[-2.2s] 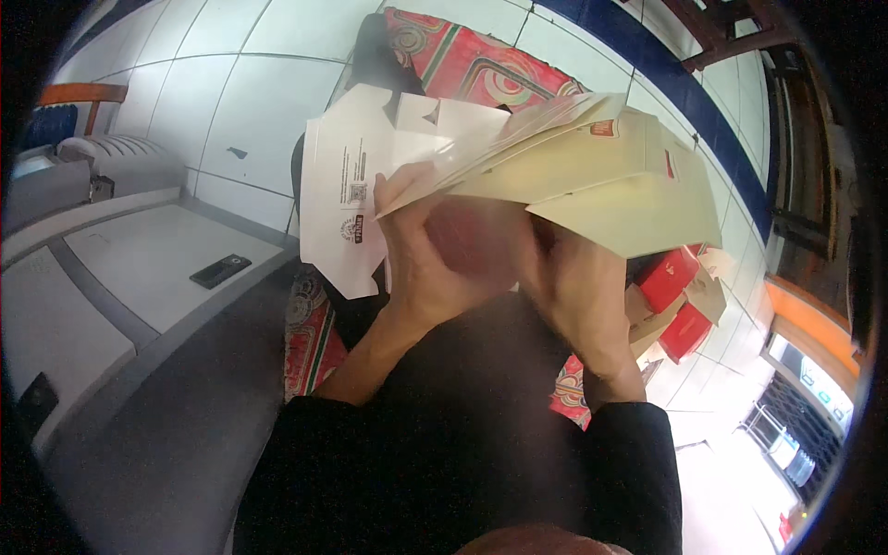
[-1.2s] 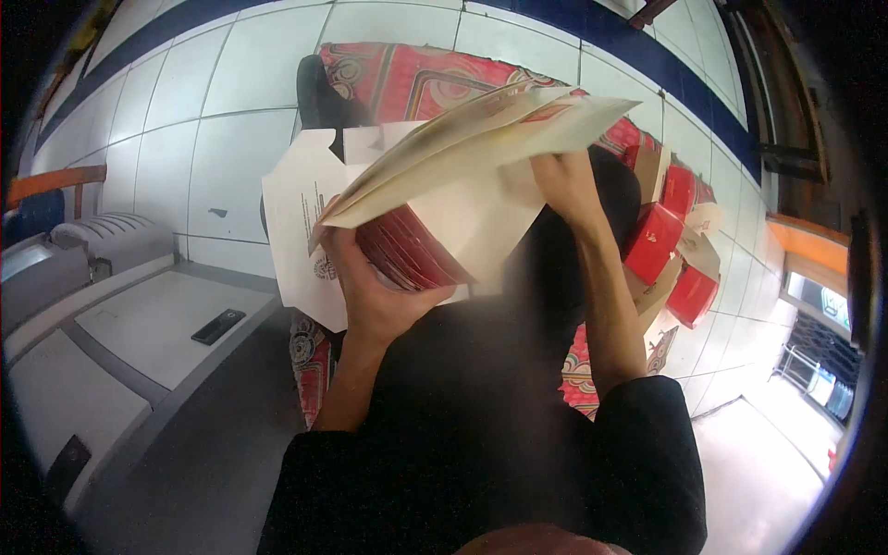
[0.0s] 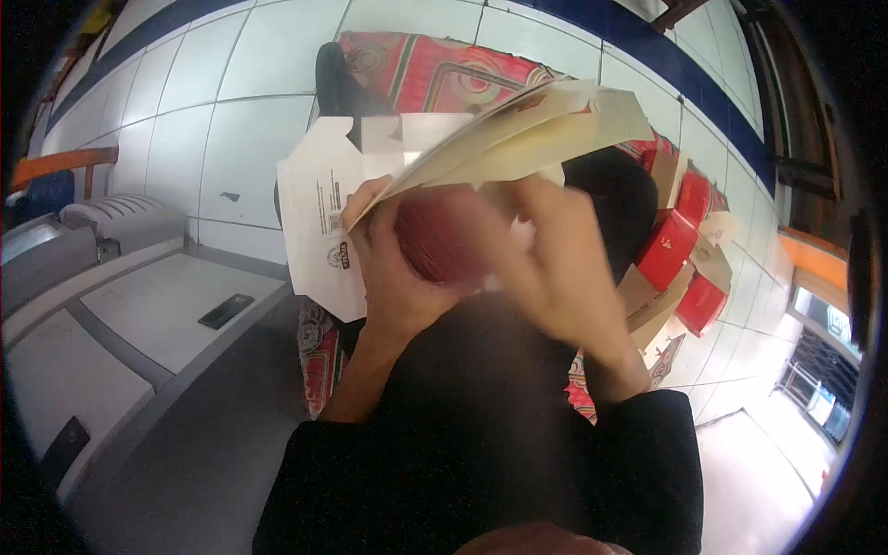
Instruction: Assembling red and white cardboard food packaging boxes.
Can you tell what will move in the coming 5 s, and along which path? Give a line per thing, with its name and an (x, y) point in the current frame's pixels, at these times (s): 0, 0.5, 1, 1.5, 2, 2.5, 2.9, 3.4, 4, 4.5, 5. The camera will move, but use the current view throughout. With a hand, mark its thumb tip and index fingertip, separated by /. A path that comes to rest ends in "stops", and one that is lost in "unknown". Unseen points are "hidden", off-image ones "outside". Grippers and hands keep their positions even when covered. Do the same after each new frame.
stack of nested red and white food boxes: (458, 215) (456, 196) (442, 182) (462, 191) (456, 208) (456, 207) (454, 208) (465, 216) (469, 207) (466, 197) (465, 198)
red and white food box: (666, 250) (666, 250) (666, 250) (704, 245) (560, 173) (544, 176) (526, 189) (521, 205) (522, 191) (509, 185) (515, 187)
left hand: (480, 263)/(399, 178) (466, 266)/(381, 177) (457, 256)/(368, 171) (484, 254)/(399, 159) (494, 256)/(407, 156) (486, 255)/(409, 158) (475, 259)/(397, 165) (462, 267)/(384, 175) (456, 264)/(383, 175) (456, 264)/(380, 170) (466, 256)/(392, 162)
right hand: (483, 208)/(485, 193) (449, 200)/(441, 175) (754, 229)/(755, 214) (705, 250)/(704, 227) (557, 194)/(563, 166) (522, 202)/(522, 164) (517, 209)/(508, 182) (560, 144)/(561, 127) (561, 139)/(551, 119) (549, 132)/(551, 118) (557, 113)/(552, 99)

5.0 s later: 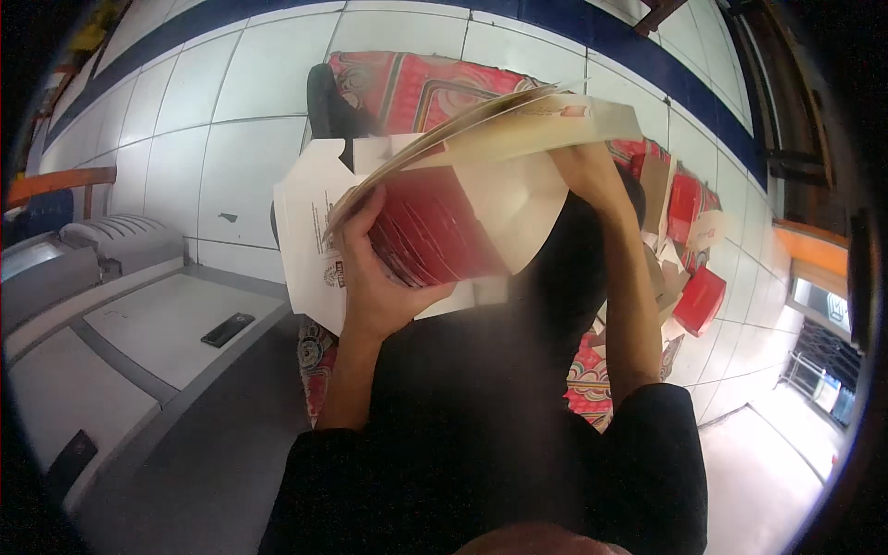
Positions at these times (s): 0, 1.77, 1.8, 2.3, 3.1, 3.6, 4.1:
stack of nested red and white food boxes: (451, 215) (449, 184) (450, 184) (431, 196) (432, 207) stops
red and white food box: (685, 205) (684, 148) (690, 138) (529, 142) (537, 158) (509, 175) (508, 178)
left hand: (454, 272)/(378, 185) (460, 263)/(368, 170) (458, 261)/(364, 169) (461, 256)/(371, 167) (457, 266)/(369, 175) (458, 264)/(374, 177) (455, 265)/(375, 181)
right hand: (538, 126)/(533, 112) (700, 163)/(702, 151) (710, 171)/(706, 156) (560, 231)/(552, 196) (528, 225)/(531, 196) (512, 235)/(509, 212) (512, 230)/(509, 203)

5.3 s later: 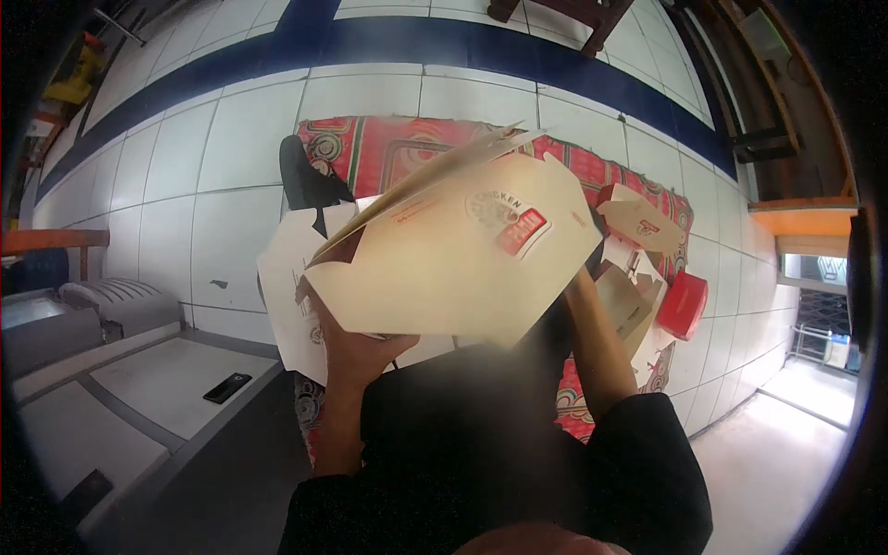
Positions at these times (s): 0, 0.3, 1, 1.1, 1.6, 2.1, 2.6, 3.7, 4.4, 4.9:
stack of nested red and white food boxes: (423, 257) (424, 262) (427, 266) (421, 268) (422, 274) (409, 245) (405, 242) (416, 247) (414, 251) (415, 258)
red and white food box: (635, 219) (635, 219) (635, 219) (635, 219) (635, 219) (635, 219) (626, 203) (600, 215) (460, 215) (448, 226)
left hand: (413, 329)/(364, 276) (404, 332)/(370, 288) (420, 320)/(350, 251) (419, 319)/(345, 247) (419, 321)/(351, 251) (412, 314)/(330, 243) (416, 312)/(333, 241) (433, 307)/(345, 234) (432, 315)/(348, 242) (432, 316)/(349, 243)
right hand: (511, 202)/(520, 176) (510, 206)/(519, 181) (521, 186)/(526, 165) (522, 193)/(526, 174) (463, 277)/(442, 252) (610, 200)/(611, 181) (649, 165)/(639, 167) (628, 262)/(643, 184) (485, 225)/(502, 184) (473, 239)/(479, 210)

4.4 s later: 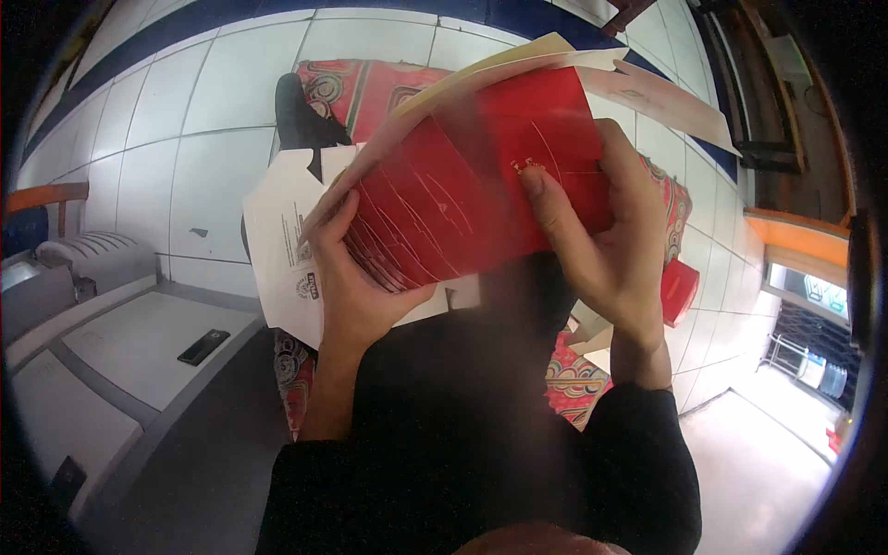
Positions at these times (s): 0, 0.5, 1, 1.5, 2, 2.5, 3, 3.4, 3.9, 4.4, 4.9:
stack of nested red and white food boxes: (423, 201) (423, 210) (433, 206) (452, 207) (440, 213) (444, 221) (488, 106) (443, 72) (445, 71) (447, 77) (438, 70)
red and white food box: (544, 155) (522, 168) (522, 173) (534, 188) (512, 207) (515, 221) hidden hidden hidden hidden hidden
left hand: (434, 274)/(351, 185) (434, 275)/(352, 187) (431, 275)/(357, 188) (428, 277)/(350, 192) (415, 278)/(336, 196) (416, 288)/(334, 200) (440, 172)/(386, 71) (385, 87)/(390, 47) (519, 71)/(491, 50) (486, 58)/(464, 53) (476, 54)/(452, 53)
right hand: (526, 179)/(548, 137) (506, 192)/(515, 162) (504, 189)/(504, 165) (570, 119)/(568, 104) (552, 154)/(546, 141) (555, 154)/(547, 139) (609, 93)/(595, 77) (527, 57)/(523, 52) (495, 76)/(502, 63) (491, 72)/(493, 83) (479, 81)/(485, 78)

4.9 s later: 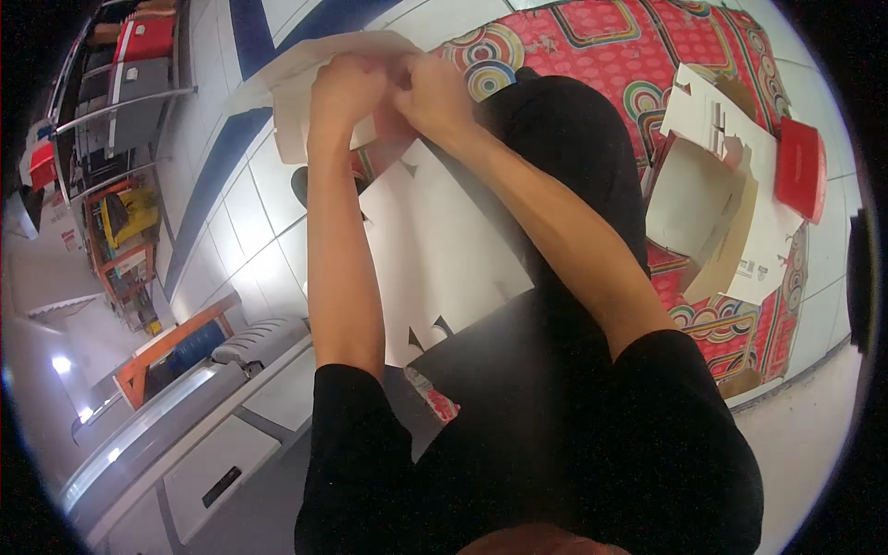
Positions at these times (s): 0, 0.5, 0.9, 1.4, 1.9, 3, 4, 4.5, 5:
stack of nested red and white food boxes: (361, 104) (360, 89) (358, 85) (357, 95) (360, 102) (357, 105) (350, 107) (363, 96) (343, 88)
left hand: (377, 61)/(370, 70) (363, 36)/(350, 33) (370, 28)/(362, 29) (334, 87)/(321, 77) (334, 81)/(320, 81) (338, 84)/(323, 82) (335, 84)/(324, 81) (347, 79)/(347, 74) (353, 108)/(346, 95)
right hand: (391, 85)/(401, 72) (403, 68)/(392, 54) (399, 67)/(389, 52) (412, 72)/(412, 63) (416, 105)/(415, 100) (404, 113)/(388, 87) (386, 87)/(360, 67) (391, 90)/(370, 58) (673, 145)/(690, 143)

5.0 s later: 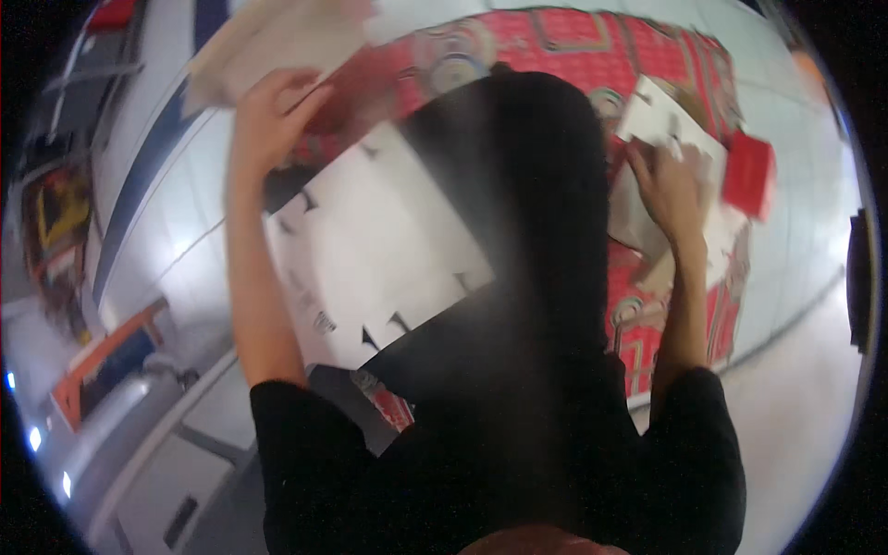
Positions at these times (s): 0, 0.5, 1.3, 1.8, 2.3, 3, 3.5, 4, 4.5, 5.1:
stack of nested red and white food boxes: (312, 62) (316, 77) (349, 42) (317, 71) (314, 59) (321, 71) (324, 78) (291, 120) (295, 116) (304, 81)
red and white food box: (652, 215) (672, 211) (624, 24) (603, 48) (603, 48) (596, 39) (262, 35) (260, 91) (271, 84) (272, 76)
left hand: (320, 85)/(312, 71) (256, 92)/(249, 95) (276, 60)/(267, 60) (255, 86)/(272, 90) (261, 82)/(285, 76) (287, 110)/(278, 118) (308, 101)/(272, 80) (286, 110)/(279, 102) (292, 116)/(275, 96) (294, 106)/(278, 91)
right hand: (633, 148)/(647, 147) (659, 184)/(669, 176) (586, 21)/(606, 17) (347, 15)/(358, 27) (359, 8)/outside (536, 15)/(564, 22) (303, 45)/(309, 25) (281, 100)/(286, 88) (296, 98)/(288, 86) (296, 28)/(282, 8)

